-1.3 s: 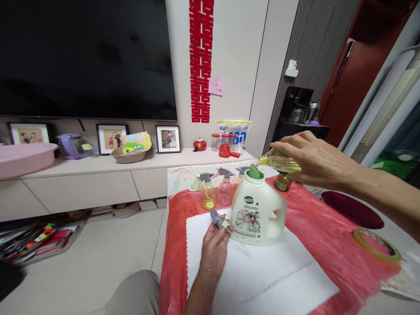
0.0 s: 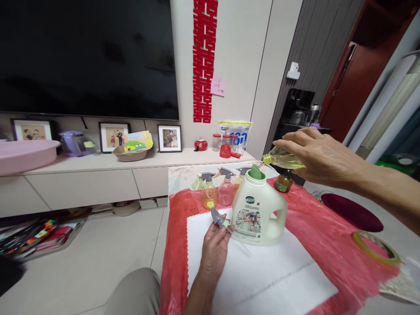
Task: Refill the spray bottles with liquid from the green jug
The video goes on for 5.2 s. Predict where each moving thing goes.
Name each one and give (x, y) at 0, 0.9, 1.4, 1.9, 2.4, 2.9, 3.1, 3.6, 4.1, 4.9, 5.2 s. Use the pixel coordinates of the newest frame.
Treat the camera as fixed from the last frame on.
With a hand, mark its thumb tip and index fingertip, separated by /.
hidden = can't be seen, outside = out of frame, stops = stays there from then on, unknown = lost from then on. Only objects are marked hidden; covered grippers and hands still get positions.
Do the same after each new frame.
clear yellow-green spray bottle body: (285, 159) (281, 158) (277, 158) (272, 157) (271, 155) (278, 165) (297, 183) (282, 264) (253, 253) (250, 251) (245, 243)
grey trigger spray head with tube: (219, 219) (219, 218) (219, 219) (219, 218) (219, 219) (217, 219) (214, 220) (204, 219) (217, 222) (217, 221) (209, 220)
left hand: (225, 225)/(222, 218) (225, 225)/(222, 218) (225, 226)/(222, 217) (224, 226)/(222, 217) (225, 226)/(222, 218) (223, 226)/(221, 218) (221, 225)/(219, 218) (210, 222)/(207, 216) (226, 234)/(223, 220) (225, 235)/(228, 222) (217, 226)/(216, 219)
right hand: (298, 161)/(274, 145) (296, 157)/(271, 145) (289, 159)/(268, 148) (280, 159)/(262, 152) (279, 155)/(259, 151) (281, 174)/(269, 153) (288, 198)/(286, 163) (281, 279)/(274, 238) (251, 268)/(251, 228) (247, 262)/(248, 228) (250, 260)/(257, 228)

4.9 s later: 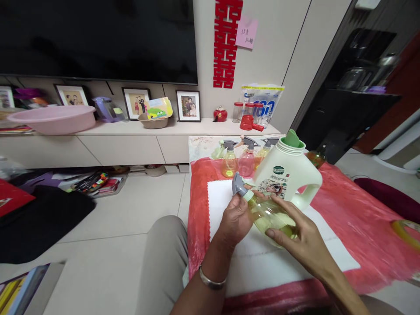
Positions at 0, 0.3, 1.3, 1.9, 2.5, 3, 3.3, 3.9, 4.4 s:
clear yellow-green spray bottle body: (272, 218) (266, 210) (271, 213) (274, 217) (272, 215) (271, 214) (270, 213) (265, 206) (252, 183)
grey trigger spray head with tube: (240, 186) (231, 185) (235, 186) (238, 186) (239, 185) (237, 186) (236, 186) (233, 176) (245, 155)
left hand: (248, 199)/(250, 189) (239, 191)/(238, 185) (242, 194)/(241, 187) (246, 196)/(245, 187) (245, 195)/(244, 186) (245, 195)/(243, 187) (245, 195)/(242, 188) (239, 185)/(233, 175) (243, 170)/(244, 161)
right hand: (268, 226)/(271, 197) (272, 225)/(280, 199) (280, 230)/(280, 208) (295, 222)/(274, 213) (281, 233)/(293, 203) (276, 232)/(286, 205) (292, 227)/(285, 209) (283, 228)/(273, 212) (280, 232)/(272, 217)

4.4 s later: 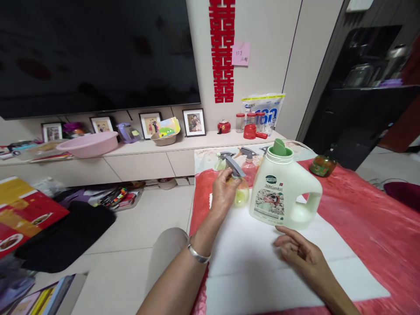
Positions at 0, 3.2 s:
clear yellow-green spray bottle body: (241, 193) (242, 184)
grey trigger spray head with tube: (233, 166) (242, 167)
round dark green pump bottle body: (323, 165) (354, 209)
black pump head with white tube: (331, 149) outside
right hand: (282, 247)/(275, 230) (409, 235)/(358, 181)

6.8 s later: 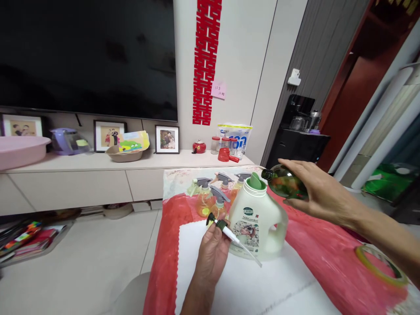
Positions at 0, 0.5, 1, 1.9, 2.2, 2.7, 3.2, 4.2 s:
round dark green pump bottle body: (287, 181) (283, 177) (281, 174) (281, 174) (282, 172) (283, 171) stops
right hand: (286, 194)/(279, 162) (285, 189)/(273, 159) (283, 186)/(271, 158) (286, 181)/(270, 157) (287, 180)/(271, 156) (287, 180)/(272, 154) (290, 177)/(273, 153) (293, 175)/(273, 153)

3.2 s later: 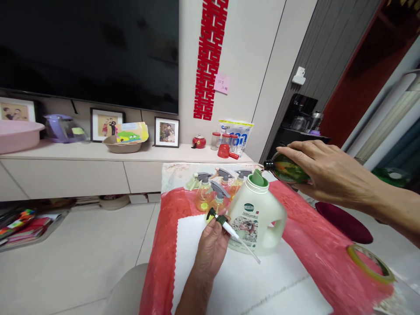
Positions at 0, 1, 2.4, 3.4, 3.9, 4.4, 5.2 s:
round dark green pump bottle body: (289, 168) (290, 167) (291, 165) (288, 163) (285, 163) (283, 162) (283, 158)
right hand: (294, 175)/(279, 150) (297, 173)/(279, 150) (298, 169)/(279, 151) (294, 166)/(274, 154) (291, 164)/(271, 154) (292, 163)/(267, 157) (297, 164)/(264, 158)

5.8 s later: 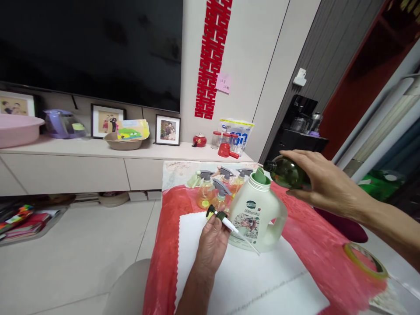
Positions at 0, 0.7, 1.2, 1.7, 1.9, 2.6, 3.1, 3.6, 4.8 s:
round dark green pump bottle body: (288, 172) (279, 263) (256, 264) (251, 256) (250, 258) (255, 257) (236, 258) (218, 247) (213, 228)
black pump head with white tube: (219, 214) (210, 212) (230, 223) (236, 222) (234, 222) (248, 223) (226, 226) (214, 225) (213, 208)
left hand: (219, 217)/(220, 209) (215, 216)/(213, 208) (239, 236)/(239, 217) (241, 239)/(242, 224) (242, 238)/(239, 223) (252, 235)/(251, 225) (241, 246)/(235, 223) (220, 244)/(219, 230) (220, 243)/(206, 208)
right hand: (287, 184)/(281, 154) (276, 280)/(273, 234) (249, 278)/(255, 233) (241, 272)/(252, 228) (239, 275)/(252, 230) (246, 272)/(258, 231) (229, 281)/(241, 229) (214, 266)/(223, 228) (225, 256)/(227, 226)

